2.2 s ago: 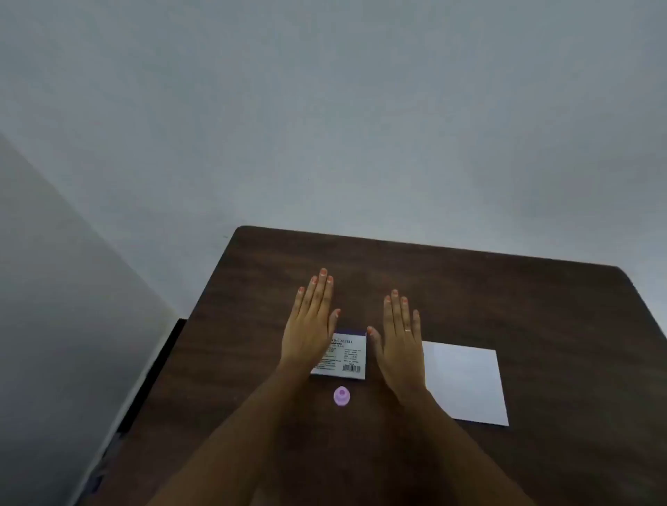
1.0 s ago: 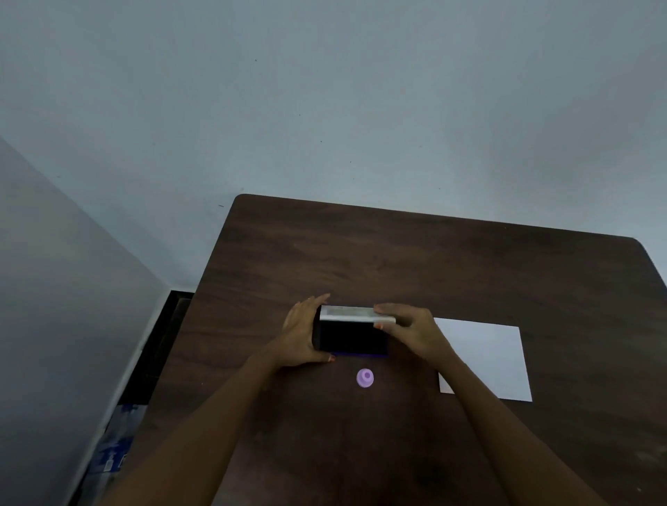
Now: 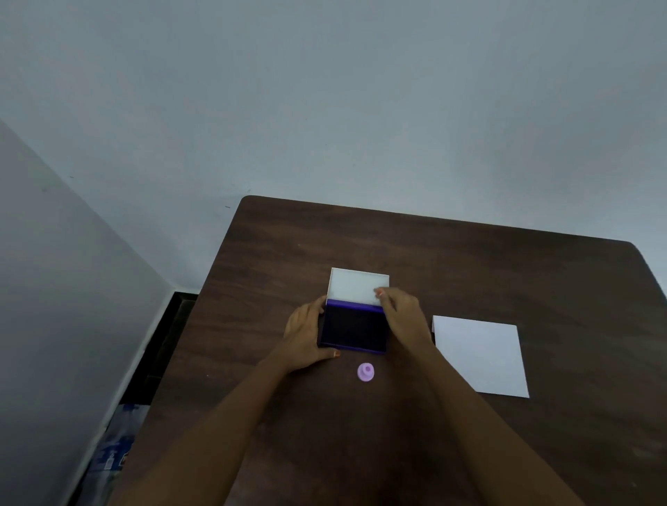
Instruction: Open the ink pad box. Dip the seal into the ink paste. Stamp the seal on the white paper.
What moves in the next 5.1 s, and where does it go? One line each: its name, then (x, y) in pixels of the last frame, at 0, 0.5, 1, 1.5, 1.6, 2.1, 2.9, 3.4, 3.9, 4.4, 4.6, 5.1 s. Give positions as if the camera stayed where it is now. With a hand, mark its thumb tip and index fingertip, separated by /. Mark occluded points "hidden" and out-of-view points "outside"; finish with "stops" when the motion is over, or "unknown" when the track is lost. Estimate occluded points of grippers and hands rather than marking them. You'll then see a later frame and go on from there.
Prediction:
small lilac seal stamp: (366, 371) (366, 369) (373, 352) (382, 331) (374, 327) (374, 317) (369, 319) (369, 318) (408, 308) (477, 319) (471, 322) (473, 317)
lilac seal cap with yellow smiley: hidden hidden (360, 352) (355, 379) stops
left hand: (341, 353)/(326, 294) (340, 371)/(349, 344) (362, 359)/(363, 345) (359, 386)/(364, 362) (361, 379)/(363, 353) (330, 342)/(329, 308) (331, 344)/(325, 304) (332, 345)/(324, 303) (351, 328)/(346, 301) (428, 338)/(428, 305) (434, 339)/(427, 310) (434, 342)/(426, 310)
right hand: (381, 292)/(376, 290) (361, 370)/(362, 360) (364, 354)/(359, 350) (373, 328)/(378, 320) (367, 323)/(371, 318) (375, 312)/(373, 309) (371, 311)/(368, 312) (371, 311)/(362, 317) (409, 303)/(404, 305) (482, 314)/(472, 314) (470, 315)/(466, 320) (475, 312)/(469, 312)

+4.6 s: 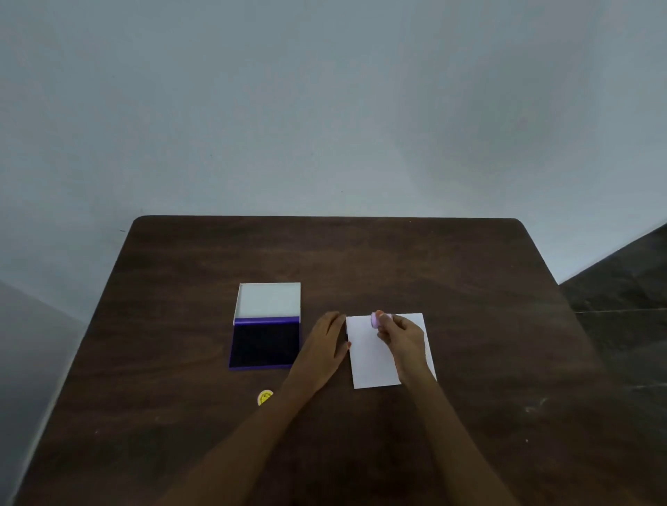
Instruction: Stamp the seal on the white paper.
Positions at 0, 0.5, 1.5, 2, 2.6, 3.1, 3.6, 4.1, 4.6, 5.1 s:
small lilac seal stamp: (377, 319) (378, 314) (375, 320) (365, 321) (361, 322) (359, 322) (356, 325) (355, 326) (355, 326) (372, 313)
right hand: (375, 312)/(374, 318) (379, 308)/(374, 310) (378, 309)/(377, 314) (361, 318)/(368, 318) (359, 317)/(364, 317) (351, 317)/(357, 320) (351, 317)/(360, 323) (351, 317)/(357, 320) (350, 317)/(352, 321) (368, 308)/(362, 312)

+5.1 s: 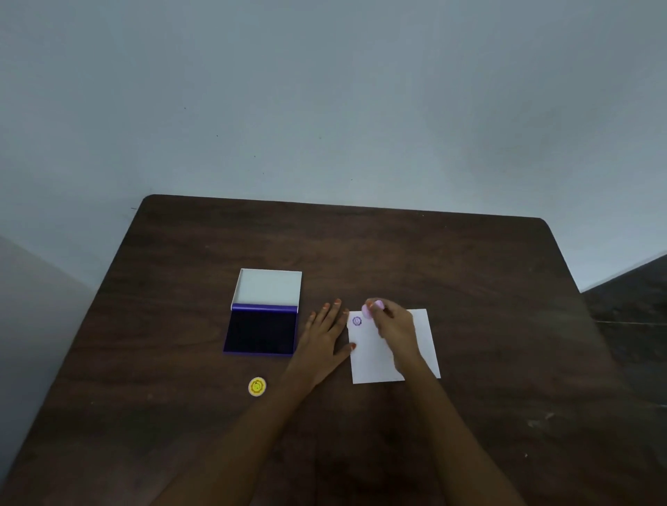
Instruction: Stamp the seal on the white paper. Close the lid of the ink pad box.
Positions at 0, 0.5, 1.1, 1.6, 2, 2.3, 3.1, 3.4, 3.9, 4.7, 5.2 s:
purple ink pad box with white lid: (265, 312) (265, 312) (265, 312) (265, 312) (265, 312) (265, 312) (265, 312) (265, 312) (265, 312) (269, 311) (261, 328)
small lilac seal stamp: (372, 309) (409, 331) (410, 338) (368, 344) (321, 356) (287, 363) (278, 366) (274, 370) stops
lilac seal cap with yellow smiley: (256, 387) (256, 387) (257, 386) (258, 384) (275, 365) (265, 366) (264, 366) (260, 371) hidden hidden hidden
left hand: (354, 341)/(346, 303) (354, 340)/(346, 303) (309, 343)/(307, 323) (269, 384)/(263, 361) (271, 360)/(279, 352) (262, 362)/(272, 351) (258, 370)/(264, 356) (264, 375)/(270, 355) (226, 338)/(235, 328) (230, 294)/(230, 285) (218, 318)/(226, 304)
right hand: (369, 303)/(363, 306) (417, 319)/(401, 329) (416, 326)/(404, 334) (374, 331)/(360, 339) (326, 345)/(314, 351) (289, 352)/(288, 354) (253, 365)/(270, 357) (259, 367)/(262, 363) (265, 366)/(269, 360) (301, 292)/(306, 285) (301, 317)/(291, 307)

